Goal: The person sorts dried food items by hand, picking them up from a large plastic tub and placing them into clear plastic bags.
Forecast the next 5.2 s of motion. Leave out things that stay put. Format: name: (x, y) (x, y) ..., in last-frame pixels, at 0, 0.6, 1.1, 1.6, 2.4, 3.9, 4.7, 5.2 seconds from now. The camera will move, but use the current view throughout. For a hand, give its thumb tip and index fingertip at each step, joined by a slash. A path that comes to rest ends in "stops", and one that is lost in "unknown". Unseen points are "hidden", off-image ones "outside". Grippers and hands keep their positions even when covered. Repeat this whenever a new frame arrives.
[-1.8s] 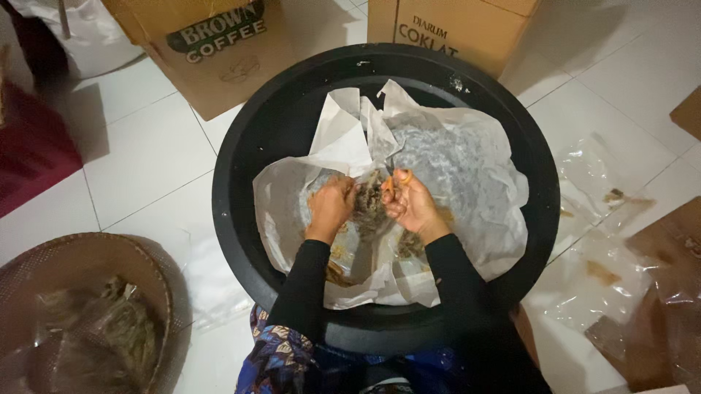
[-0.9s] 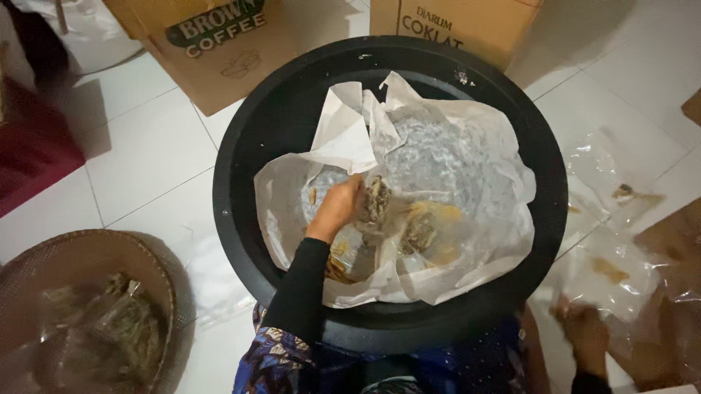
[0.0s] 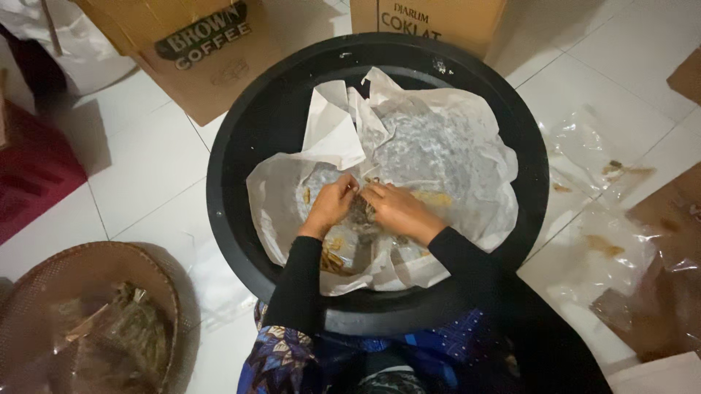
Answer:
clear bag of dried food pieces: (363, 212) (351, 217) (357, 213) (351, 213) (445, 181) (476, 185) stops
left hand: (355, 188)/(353, 185) (340, 182)/(343, 175) (352, 193)/(346, 186) (342, 177)/(338, 172) (343, 180)/(340, 172) (374, 313)/(370, 294) (378, 344)/(375, 334) (341, 249)/(316, 228)
right hand: (376, 214)/(361, 190) (353, 225)/(358, 227) (371, 232)/(370, 219) (376, 234)/(366, 233) (461, 164)/(468, 169) (411, 196)/(411, 192) (414, 199)/(415, 194) (387, 166)/(389, 166)

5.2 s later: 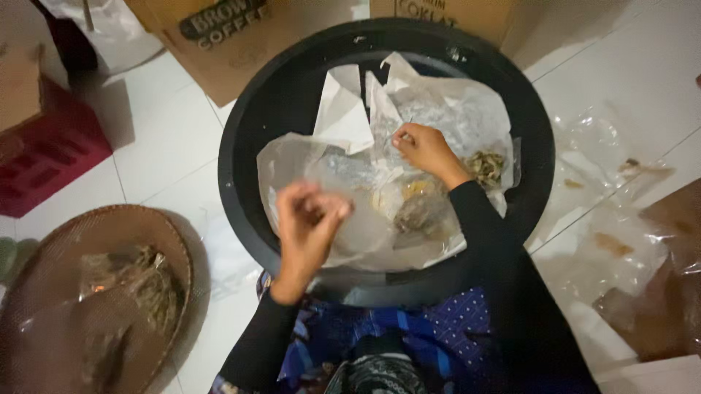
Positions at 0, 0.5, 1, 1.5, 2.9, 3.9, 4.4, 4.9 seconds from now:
clear rectangular plastic bag: (353, 217) (385, 177) (379, 180) (384, 178) (377, 185) (387, 198) (387, 195) (383, 194)
handful of dried food strips: hidden hidden hidden hidden (453, 177) (421, 159) (415, 133) (399, 151)
left hand: (342, 212)/(319, 191) (381, 157)/(366, 161) (383, 168)/(369, 169) (364, 159)/(365, 159) (365, 161)/(365, 161) (386, 168)/(383, 171) (385, 168)/(382, 168) (374, 161)/(375, 166)
right hand: (396, 142)/(397, 143) (407, 131)/(404, 128) (390, 168)/(388, 166) (426, 157)/(420, 153) (468, 189)/(462, 162) (423, 159)/(431, 124) (415, 134)/(434, 104) (410, 150)/(410, 124)

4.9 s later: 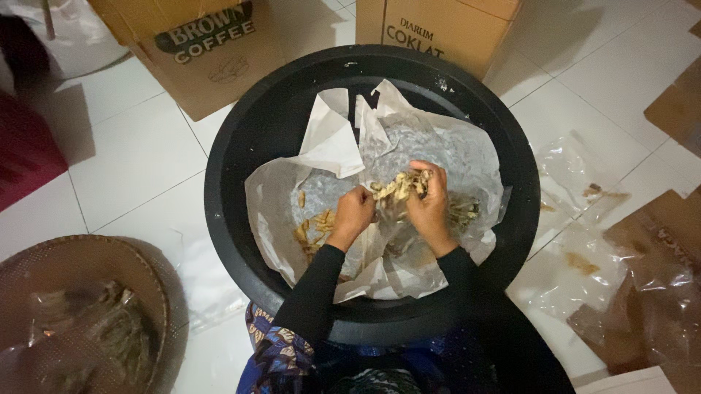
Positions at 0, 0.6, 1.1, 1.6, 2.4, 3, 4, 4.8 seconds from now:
clear rectangular plastic bag: (379, 227) (376, 231) (374, 235) (374, 235) (384, 216) (400, 182) (349, 160) (344, 157)
handful of dried food strips: (402, 188) (388, 204) (391, 216) (387, 210) hidden hidden hidden hidden
left hand: (370, 193)/(371, 198) (367, 198)/(364, 202) (365, 200)/(360, 204) (362, 199)/(362, 205) (348, 173)/(349, 189) (365, 191)/(367, 164) (307, 171)/(339, 158) (308, 169)/(334, 158)
right hand: (412, 187)/(414, 164) (388, 205)/(392, 191) (387, 200)/(387, 195) (384, 200)/(388, 194) (398, 181)/(398, 181) (459, 189)/(439, 180) (479, 214)/(477, 211) (444, 215)/(436, 203)

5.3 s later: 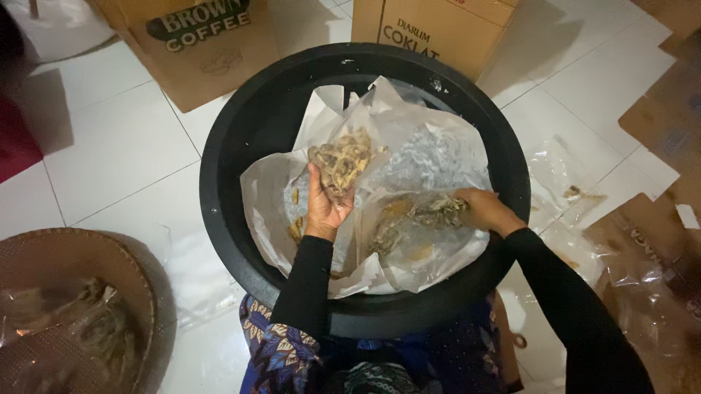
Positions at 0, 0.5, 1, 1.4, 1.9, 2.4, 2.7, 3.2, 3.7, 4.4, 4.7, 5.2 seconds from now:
clear rectangular plastic bag: (345, 156) (354, 167) (377, 178) (381, 179) (391, 183) (392, 175) (399, 167) (394, 160) (386, 153) stops
handful of dried food strips: (451, 207) (491, 197) (516, 152) (475, 160) (457, 147) (444, 139) (445, 122) (433, 96) (446, 99) (414, 130) (397, 126) (411, 146)
left hand: (311, 164)/(335, 154) (317, 169)/(341, 160) (340, 173)/(360, 167) (340, 171)/(363, 167) (360, 183)/(378, 175) (348, 173)/(377, 170) (352, 172)/(381, 168) (355, 172)/(382, 168) (364, 174)/(381, 172) (359, 174)/(377, 173) (362, 173)/(382, 176) (366, 175)/(383, 177)
right hand: (460, 215)/(454, 199) (498, 209)/(499, 196) (523, 180)/(537, 148) (496, 180)/(488, 148) (471, 168)/(462, 136) (449, 169)/(425, 145) (442, 138)/(433, 121) (428, 112)/(426, 101) (450, 107)/(447, 96) (436, 120)/(431, 112) (414, 111)/(407, 87) (410, 99)/(403, 75)

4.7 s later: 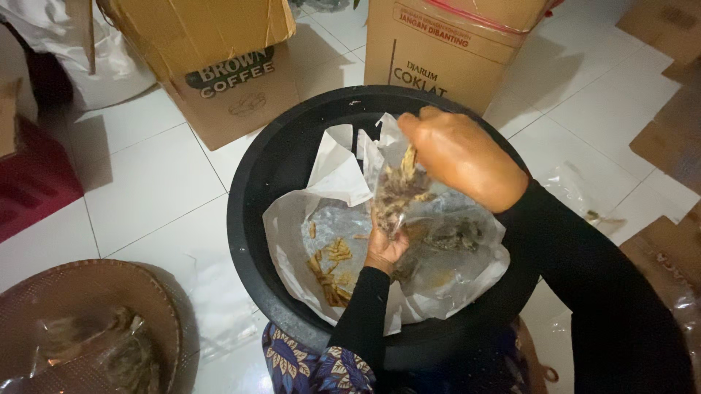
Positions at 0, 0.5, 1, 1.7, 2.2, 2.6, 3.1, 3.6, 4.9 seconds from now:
clear rectangular plastic bag: (399, 187) (397, 186) (418, 205) (438, 225) (458, 267) (458, 263) (457, 275) (454, 253) (391, 203)
handful of dried food strips: (409, 165) (421, 181) hidden hidden hidden hidden hidden hidden hidden
left hand: (375, 207)/(395, 210) (379, 209)/(395, 211) (392, 205)/(415, 205) (432, 254)/(429, 222) (438, 278)/(441, 256) (439, 282)/(446, 237) (451, 291)/(451, 250) (441, 265)/(436, 230) (399, 239)/(382, 208)
right hand: (423, 152)/(416, 131) (419, 142)/(413, 121) (429, 149)/(431, 163) (449, 197)/(447, 183) (470, 218)/(463, 222) (463, 219)/(458, 215) (466, 249)/(446, 242) (467, 218)/(469, 216) (436, 254)/(440, 245)

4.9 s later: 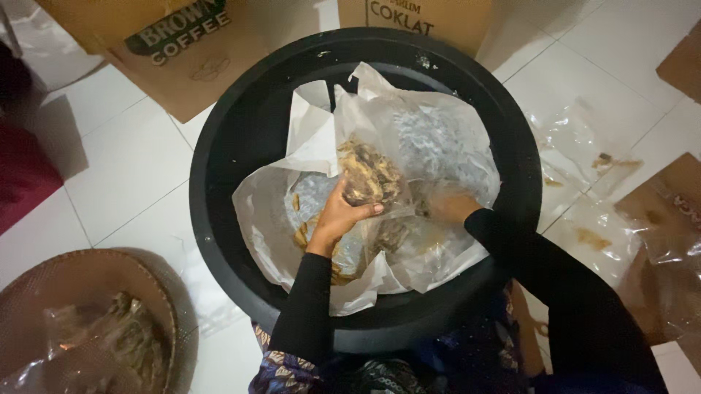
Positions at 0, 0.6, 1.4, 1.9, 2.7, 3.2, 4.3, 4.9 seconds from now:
clear rectangular plastic bag: (370, 167) (368, 164) (366, 158) (366, 158) (360, 153) (367, 157) stops
clear bag with crumbs and dried food: (405, 239) (405, 239) (405, 239) (391, 240) (384, 236) (386, 237) (395, 237) (394, 240)
right hand: (430, 210)/(435, 201) (466, 226)/(468, 224) (429, 246)/(409, 237) (424, 237)/(409, 229) (417, 229)/(417, 216) (434, 246)/(427, 234) (386, 245)/(381, 238) (384, 243)/(382, 238)

